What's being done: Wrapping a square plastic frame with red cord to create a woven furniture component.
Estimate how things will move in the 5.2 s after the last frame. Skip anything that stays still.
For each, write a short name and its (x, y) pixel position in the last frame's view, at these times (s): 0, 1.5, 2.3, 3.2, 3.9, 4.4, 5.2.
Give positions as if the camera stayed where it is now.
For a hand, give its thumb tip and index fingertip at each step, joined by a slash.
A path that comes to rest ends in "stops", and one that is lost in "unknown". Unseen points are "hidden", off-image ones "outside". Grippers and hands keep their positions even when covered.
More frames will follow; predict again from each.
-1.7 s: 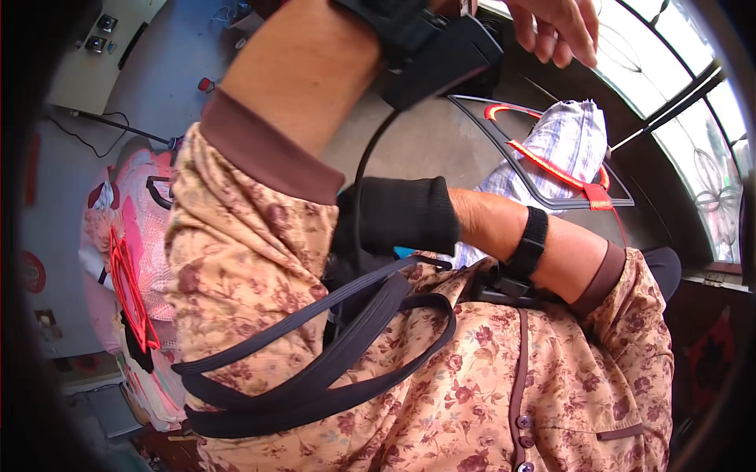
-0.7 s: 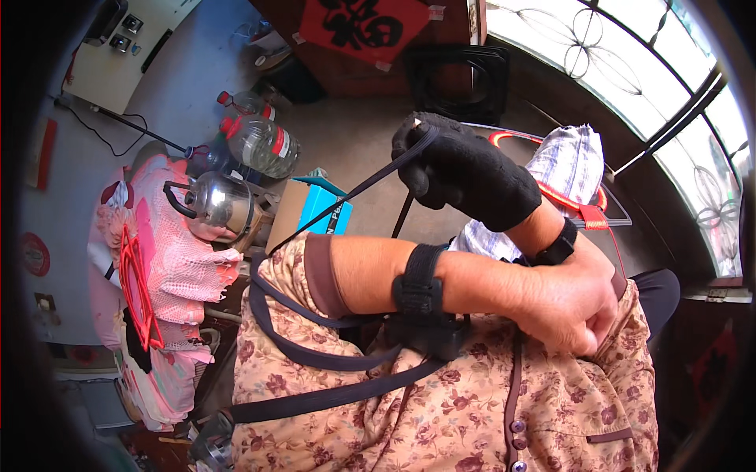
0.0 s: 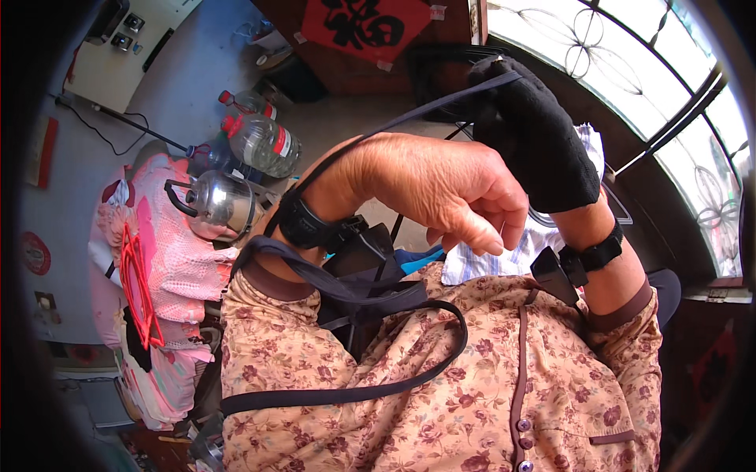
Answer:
thin black cord: (372, 133) (487, 200) (376, 288) hidden hidden hidden (408, 367)
left hand: (495, 257)/(504, 252) outside (454, 13)/(450, 14) (380, 315)/(412, 314) (438, 315)/(446, 312) (351, 389)/(397, 374) (408, 375)/(436, 365)
right hand: (484, 117)/(473, 81) (587, 194)/(582, 161) (400, 401)/(313, 321) (337, 326)/(326, 301) (369, 343)/(363, 316) (457, 449)/(440, 418) (481, 352)/(445, 288)

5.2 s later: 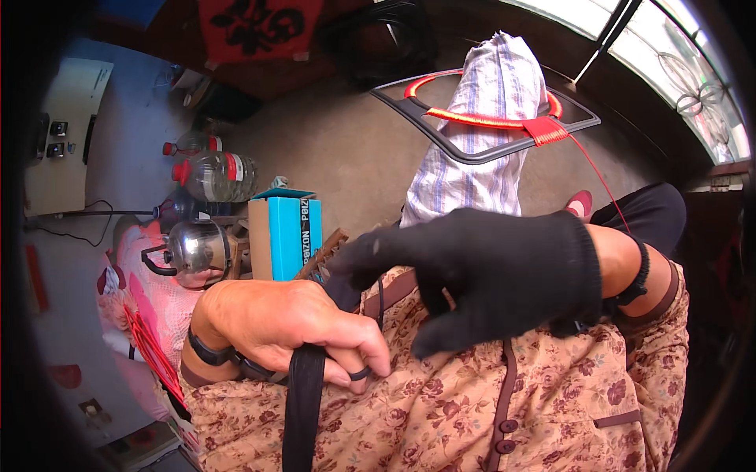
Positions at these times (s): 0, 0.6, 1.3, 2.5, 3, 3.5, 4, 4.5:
thin black cord: (358, 375) hidden hidden (320, 380) (307, 368) (296, 356) hidden hidden
left hand: (348, 388)/(381, 370) (280, 397)/(301, 389) (292, 416)/(331, 402) (298, 390)/(306, 377) (305, 409)/(319, 394) (309, 377)/(285, 353) (313, 379)/(322, 355) (289, 409)/(292, 400)
right hand: (417, 352)/(348, 292) (375, 373)/(348, 365) (361, 395)/(346, 364) (360, 403)/(348, 376) (353, 388)/(346, 369) (365, 379)/(356, 371) (343, 381)/(321, 370) (358, 445)/(348, 430)

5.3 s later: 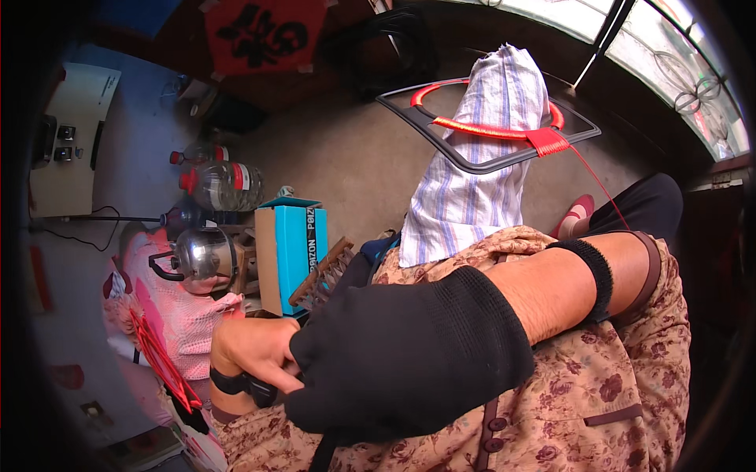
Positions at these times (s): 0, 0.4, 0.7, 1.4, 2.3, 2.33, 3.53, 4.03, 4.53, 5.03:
thin black cord: hidden (359, 348) (355, 349) (338, 349) (263, 280) (261, 280) (522, 241) (496, 249) (510, 255) (503, 260)
left hand: (304, 397)/(311, 388) (334, 384)/(319, 371) (349, 361)/(345, 344) (337, 362)/(326, 344) (269, 212)/(268, 214) (261, 207)/(260, 210) (578, 194)/(590, 194) (544, 213)/(564, 219) (584, 208)/(606, 222) (549, 237)/(560, 230)
right hand: (348, 419)/(319, 399) (450, 286)/(436, 259) (543, 271)/(531, 257) (369, 343)/(361, 324) (436, 234)/(427, 225) (445, 227)/(435, 219) (605, 286)/(595, 269) (600, 317)/(605, 318) (685, 290)/(680, 271) (707, 308)/(720, 291)

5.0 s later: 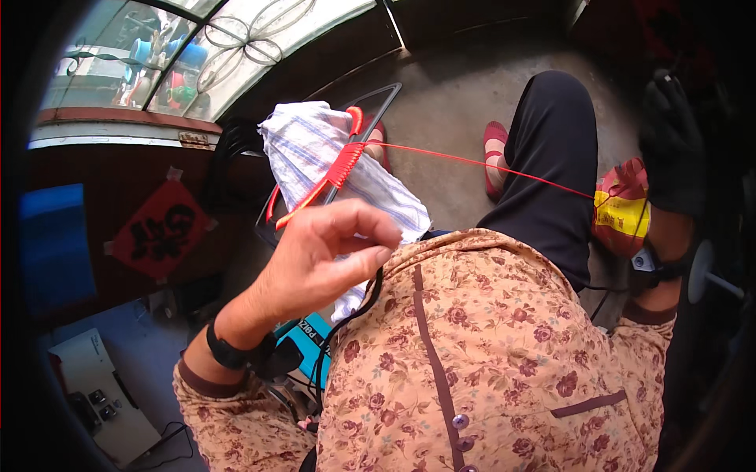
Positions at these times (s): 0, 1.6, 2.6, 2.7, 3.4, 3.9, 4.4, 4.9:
thin black cord: (358, 312) (612, 238) (519, 144) (514, 161) (502, 229) (485, 250) (460, 253) (465, 274)
left hand: (386, 258)/(397, 239) outside (498, 186)/(502, 190) (517, 198)/(520, 206) (510, 199)/(518, 235) (471, 228)/(484, 235) (458, 232)/(456, 232) (469, 266)/(474, 262)
right hand: (657, 107)/(655, 76) (614, 153)/(611, 156) (479, 33)/(467, 34) (437, 51)/(423, 50) (572, 221)/(559, 201) (629, 289)/(621, 287) (488, 281)/(480, 270) (497, 277)/(492, 266)

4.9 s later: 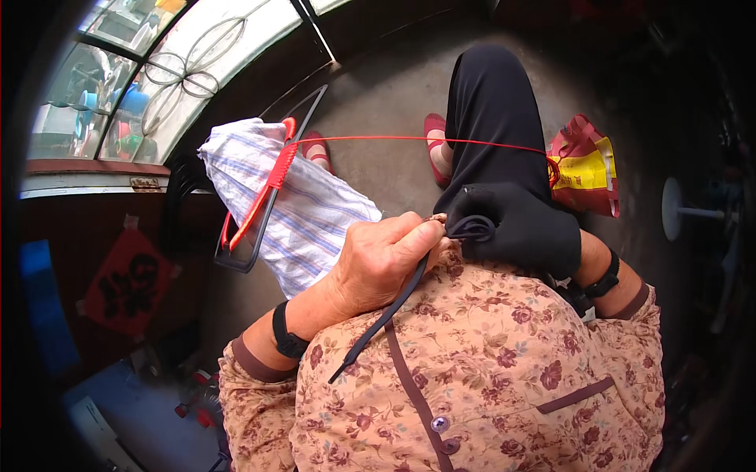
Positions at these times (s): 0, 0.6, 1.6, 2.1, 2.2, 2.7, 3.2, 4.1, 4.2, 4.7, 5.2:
thin black cord: (432, 245) (462, 217) (441, 227) (467, 216) (460, 217) (452, 187) (459, 195) (453, 202) (450, 203) (445, 218) (404, 230)
left hand: (435, 237)/(438, 230) (444, 222)/(441, 221) (411, 239)/(391, 246) (429, 195)/(439, 237) (433, 196)/(441, 234) (459, 221)/(472, 228) (464, 228)/(456, 219) (451, 240)/(441, 232) (446, 237)/(442, 228) (413, 260)/(425, 236) (321, 416)/(333, 397)
right hand: (467, 242)/(458, 233) (592, 145)/(589, 143) (563, 217)/(558, 206) (611, 159)/(613, 144) (594, 129)/(598, 115) (456, 149)/(451, 136) (483, 254)/(488, 245) (477, 241)/(477, 234) (478, 241)/(475, 233) (491, 238)/(490, 235) (473, 186)/(453, 180)

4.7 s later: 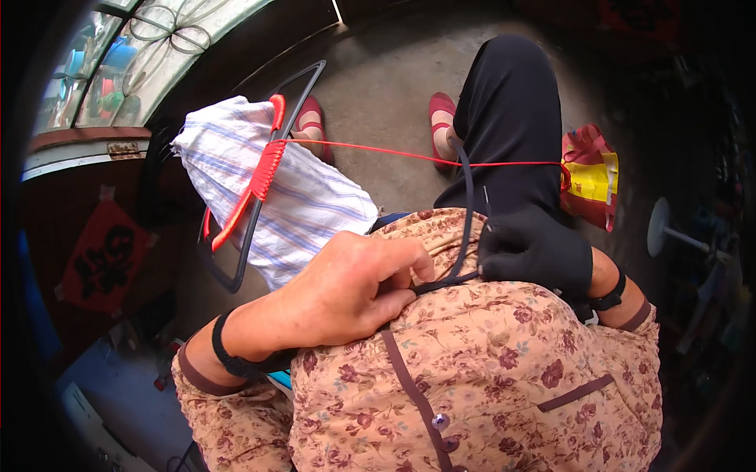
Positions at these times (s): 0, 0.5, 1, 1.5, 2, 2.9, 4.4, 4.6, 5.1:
thin black cord: (449, 278) (404, 285) (404, 285) (404, 285) (404, 285) (413, 293) (477, 213) (482, 229) (517, 283)
left hand: (405, 295)/(422, 274) (307, 417)/(317, 397) (364, 458)/(355, 442) (359, 466)/(339, 453) (344, 458)/(333, 451) (315, 364)/(313, 364) (451, 293)/(452, 269) (459, 299)/(460, 284) (485, 315)/(486, 303)
right hand: (486, 272)/(484, 266) (477, 216)/(455, 202) (486, 207)/(463, 197) (498, 232)/(484, 230) (501, 225)/(491, 224) (531, 245)/(527, 237) (475, 273)/(475, 263) (489, 270)/(496, 263) (576, 335)/(575, 322)

